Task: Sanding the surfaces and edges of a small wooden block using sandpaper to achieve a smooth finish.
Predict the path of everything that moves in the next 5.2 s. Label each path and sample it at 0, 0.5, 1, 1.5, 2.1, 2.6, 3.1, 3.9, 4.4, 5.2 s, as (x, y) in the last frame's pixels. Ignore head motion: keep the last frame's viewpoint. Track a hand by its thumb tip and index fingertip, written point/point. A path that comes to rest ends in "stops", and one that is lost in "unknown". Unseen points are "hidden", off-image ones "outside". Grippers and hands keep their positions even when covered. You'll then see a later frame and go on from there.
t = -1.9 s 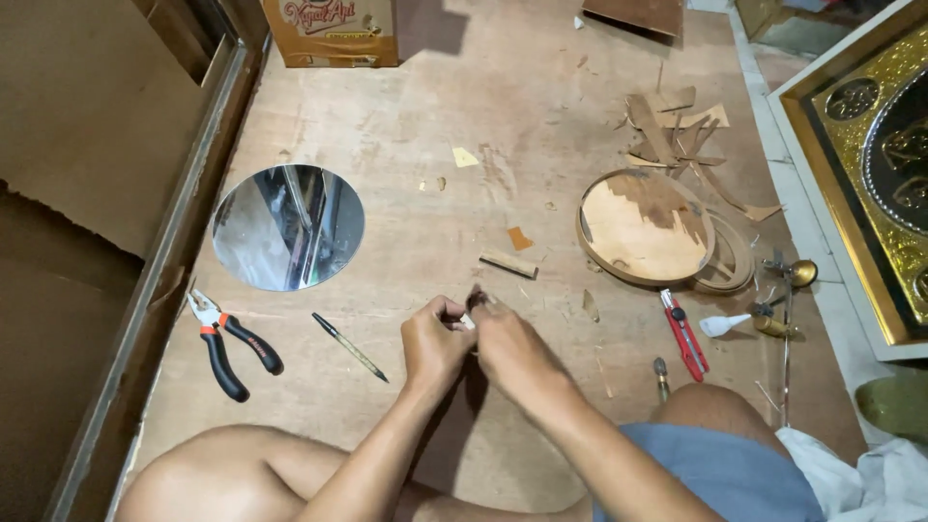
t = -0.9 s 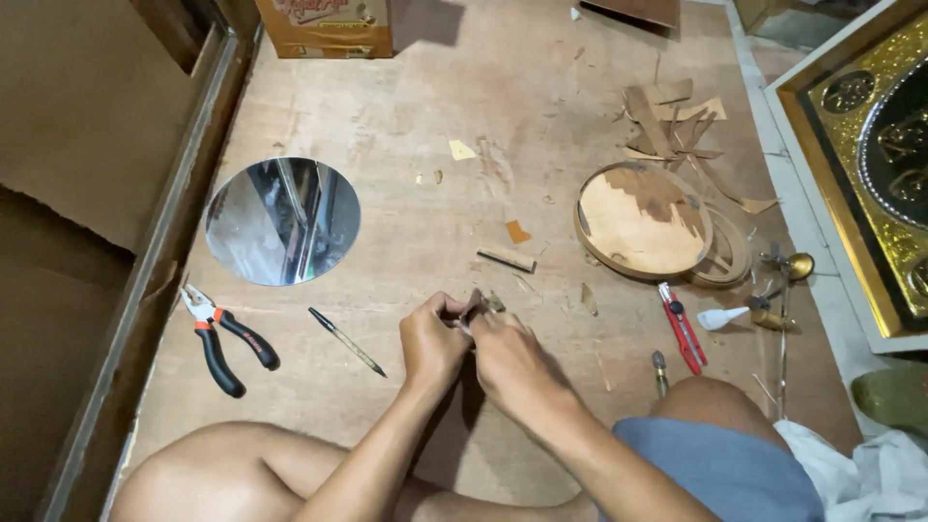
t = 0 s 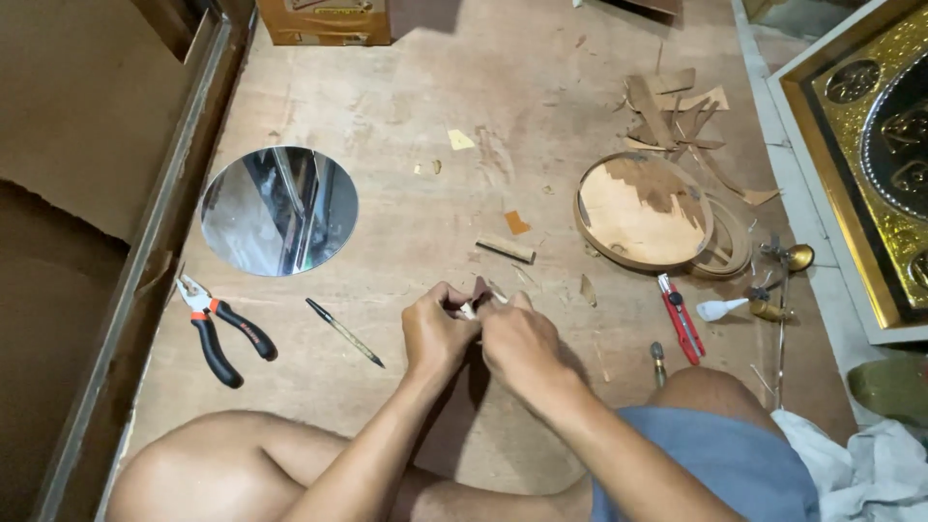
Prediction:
small wooden block: (470, 307) (477, 302) (472, 304) (471, 306) (470, 302) (481, 297) (457, 282) (466, 291) (462, 293) (464, 298)
maroon sandpaper with white backing: (481, 290) (498, 279) (488, 285) (490, 289) (488, 287) (502, 278) (514, 296) (483, 281) (473, 286) (474, 291)
left hand: (479, 316)/(468, 303) (477, 315)/(471, 302) (487, 311)/(471, 300) (487, 313)/(473, 302) (482, 310)/(470, 298) (478, 317)/(473, 298) (481, 300)/(452, 266) (465, 306)/(459, 293) (465, 312)/(459, 296) (468, 326)/(458, 302)
right hand: (490, 325)/(487, 333) (505, 311)/(505, 313) (495, 327)/(497, 327) (496, 325)/(493, 330) (490, 329)/(493, 332) (514, 304)/(514, 310) (518, 301)/(523, 295) (493, 312)/(484, 302) (490, 312)/(481, 306) (487, 320)/(478, 317)

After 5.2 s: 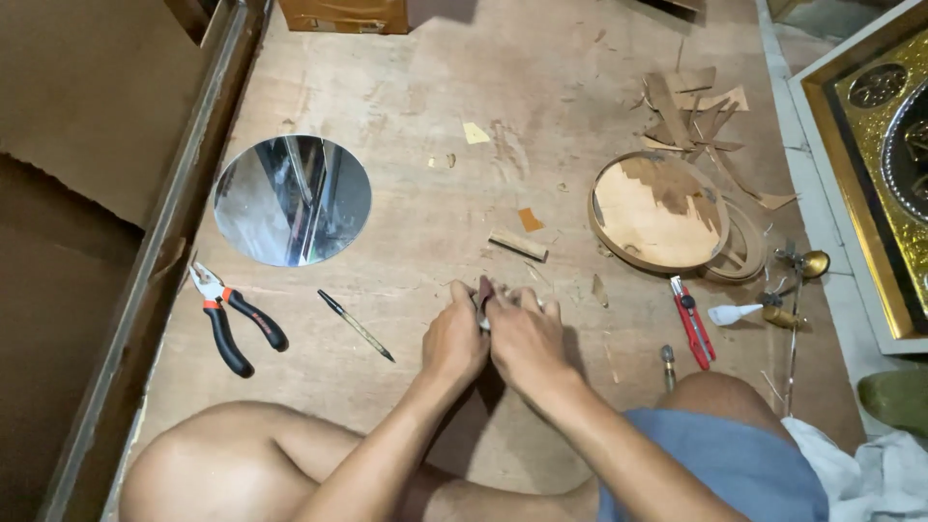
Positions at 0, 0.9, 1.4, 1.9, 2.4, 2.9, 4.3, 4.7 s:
small wooden block: (476, 300) (471, 297) (478, 305) (477, 307) (474, 304) (481, 303) (509, 283) (501, 283)
maroon sandpaper with white backing: (486, 293) (480, 297) (489, 292) (487, 294) (484, 309) (491, 291) (545, 330) (545, 330)
left hand: (480, 328)/(469, 303) (481, 319)/(471, 302) (481, 320)/(471, 307) (478, 321)/(467, 303) (485, 324)/(472, 306) (483, 323)/(473, 309) (507, 304)/(495, 283) (496, 301)/(486, 283)
right hand: (498, 323)/(489, 319) (493, 325)/(480, 309) (500, 317)/(489, 304) (500, 313)/(489, 303) (498, 339)/(486, 326) (507, 318)/(495, 306) (532, 276)/(534, 271) (543, 263)/(537, 268)

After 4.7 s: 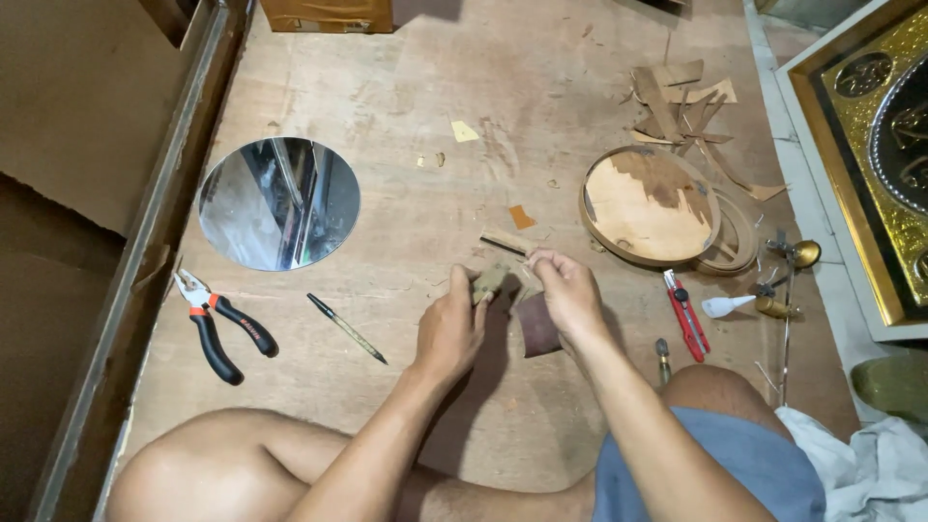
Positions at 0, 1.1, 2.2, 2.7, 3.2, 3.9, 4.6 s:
small wooden block: (492, 281) (463, 297) (492, 291) (480, 295) (488, 291) (478, 292) (467, 292)
maroon sandpaper with white backing: (538, 326) (484, 289) (425, 267) (425, 267) (425, 267) (409, 261) (508, 288)
left hand: (487, 300)/(476, 281) (473, 305)/(469, 305) (481, 301)/(479, 298) (482, 303)/(479, 305) (476, 300)/(473, 305) (469, 312)/(460, 307) (465, 292)/(467, 310)
right hand: (534, 260)/(527, 265) (499, 317)/(482, 297) (555, 266)/(554, 280) (474, 297)/(480, 281) (539, 256)/(548, 259) (418, 292)/(424, 278) (502, 330)/(481, 276)

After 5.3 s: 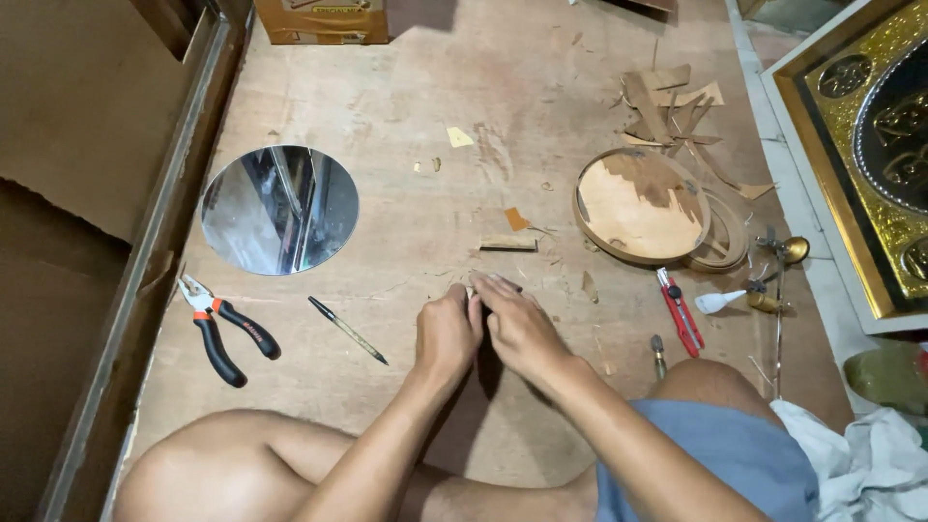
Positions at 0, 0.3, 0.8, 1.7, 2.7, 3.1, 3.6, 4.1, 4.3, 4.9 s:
small wooden block: (470, 291) (473, 292) (480, 292) (478, 302) (472, 307) (495, 298) (476, 307) (497, 299) (467, 309) (472, 309)
maroon sandpaper with white backing: (496, 284) (494, 285) (506, 280) (511, 290) (507, 298) (493, 310) (515, 296) (495, 306) (507, 299) (505, 291)
left hand: (475, 301)/(466, 312) (479, 305)/(470, 309) (480, 300)/(465, 311) (474, 320)/(468, 302) (475, 319)/(468, 306) (472, 309)/(467, 308) (481, 318)/(470, 307) (469, 305)/(464, 310) (477, 315)/(466, 307) (476, 319)/(468, 308)
right hand: (496, 318)/(475, 281) (496, 321)/(465, 282) (509, 314)/(493, 273) (508, 325)/(492, 284) (496, 333)/(481, 288) (482, 356)/(462, 304) (498, 328)/(493, 282) (480, 345)/(459, 304) (490, 334)/(472, 292) (494, 328)/(492, 282)

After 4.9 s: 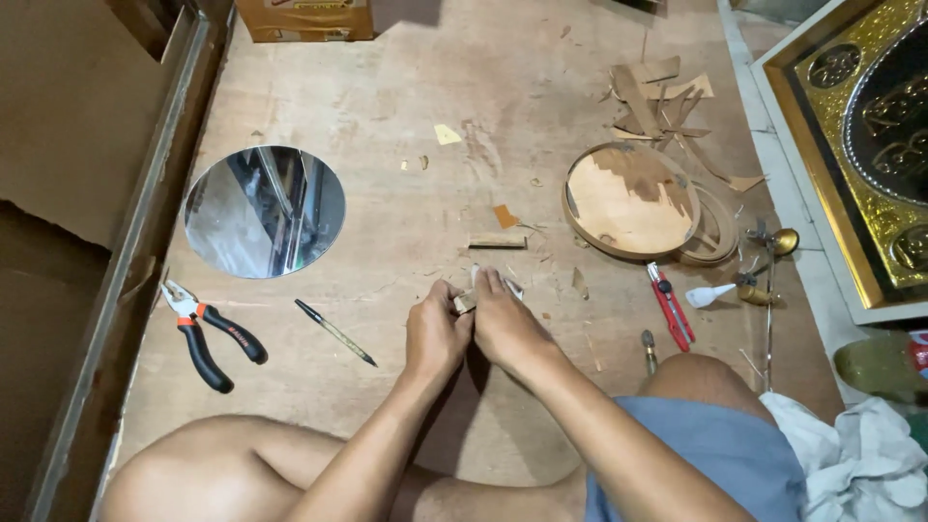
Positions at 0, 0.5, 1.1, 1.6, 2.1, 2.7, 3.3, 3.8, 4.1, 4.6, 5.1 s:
small wooden block: (464, 302) (457, 302) (491, 291) (494, 291) (475, 303) (472, 302) (471, 289) (465, 296) (466, 297) (489, 289) (458, 302)
maroon sandpaper with white backing: (497, 283) (466, 289) (479, 306) (476, 291) (507, 282) (497, 281) (506, 278) (492, 277) (497, 284) (466, 300) (474, 286)
left hand: (467, 313)/(459, 301) (459, 315)/(454, 299) (469, 306)/(460, 306) (466, 313)/(457, 315) (472, 316)/(458, 321) (471, 314)/(458, 317) (474, 319)/(456, 292) (470, 312)/(458, 311) stops
right hand: (486, 321)/(484, 274) (484, 332)/(468, 282) (487, 361)/(460, 299) (490, 340)/(456, 295) (502, 318)/(485, 272) (495, 313)/(482, 274) (515, 328)/(488, 272) (488, 315)/(480, 272) (493, 320)/(484, 276) (489, 333)/(467, 288) (478, 323)/(465, 279)

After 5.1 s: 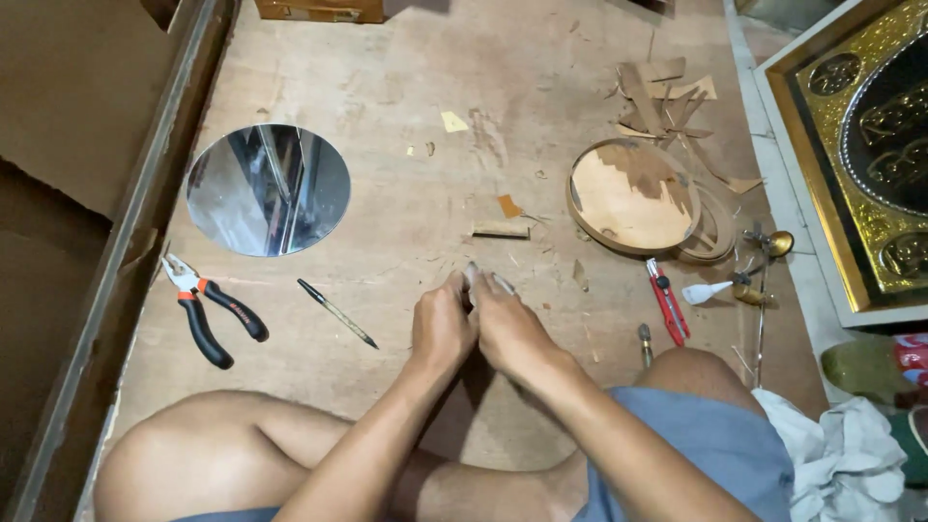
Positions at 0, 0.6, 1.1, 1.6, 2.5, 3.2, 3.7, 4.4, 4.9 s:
small wooden block: (467, 294) (470, 297) (473, 299) (498, 290) (495, 286) (498, 285) (491, 292) (501, 284) (485, 297)
maroon sandpaper with white backing: (483, 280) (483, 282) (497, 282) (486, 305) (475, 301) (471, 308) (529, 269) (499, 296) (509, 275)
left hand: (476, 304)/(470, 300) (476, 300)/(467, 300) (479, 309)/(470, 308) (475, 303)/(467, 311) (475, 297)/(464, 307) (475, 300)/(466, 309) (483, 316)/(465, 318) (474, 307)/(464, 320) (486, 307)/(472, 312)
right hand: (486, 316)/(474, 273) (485, 318)/(473, 276) (501, 320)/(488, 272) (493, 354)/(472, 298) (486, 339)/(470, 288) (496, 338)/(471, 292) (525, 294)/(518, 248) (493, 346)/(473, 293) (507, 307)/(499, 263)

